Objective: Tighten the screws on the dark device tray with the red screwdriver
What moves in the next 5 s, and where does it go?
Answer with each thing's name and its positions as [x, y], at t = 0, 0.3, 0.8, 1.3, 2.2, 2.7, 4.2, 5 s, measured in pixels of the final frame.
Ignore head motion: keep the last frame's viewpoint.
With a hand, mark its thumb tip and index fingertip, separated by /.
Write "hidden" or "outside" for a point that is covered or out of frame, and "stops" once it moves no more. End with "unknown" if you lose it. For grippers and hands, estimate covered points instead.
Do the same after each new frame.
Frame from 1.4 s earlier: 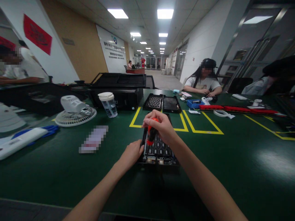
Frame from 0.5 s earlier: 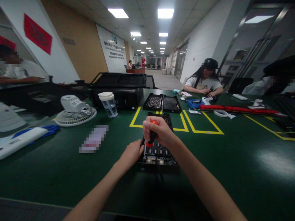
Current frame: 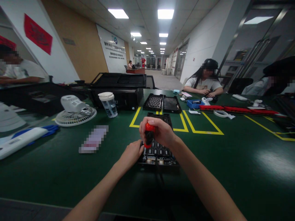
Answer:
right hand: [150, 122]/[144, 132] [149, 122]/[142, 129] [149, 122]/[143, 129] [148, 122]/[144, 127] [147, 124]/[143, 128] [145, 126]/[147, 128] [145, 123]/[153, 126] [146, 121]/[155, 125]

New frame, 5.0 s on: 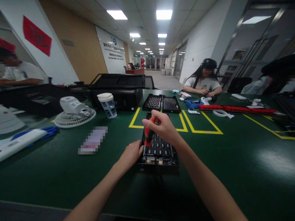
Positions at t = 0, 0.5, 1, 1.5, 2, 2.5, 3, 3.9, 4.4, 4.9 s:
red and black screwdriver: [149, 136] [149, 135] [150, 134] [151, 135] [150, 135] [150, 136] [146, 137] [143, 139] [144, 137] [145, 137]
right hand: [144, 121]/[153, 125] [144, 120]/[156, 125] [145, 118]/[158, 124] [146, 117]/[159, 124] [145, 118]/[157, 125] [145, 121]/[152, 123] [144, 122]/[142, 127] [145, 125]/[138, 127] [146, 124]/[141, 125] [146, 125]/[142, 123]

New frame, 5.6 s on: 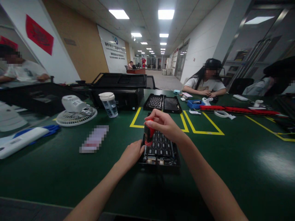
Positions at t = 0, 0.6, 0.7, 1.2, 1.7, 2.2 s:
right hand: [147, 124]/[149, 122] [148, 122]/[154, 122] [148, 122]/[154, 122] [147, 120]/[155, 122] [147, 119]/[155, 122] [148, 118]/[158, 122]

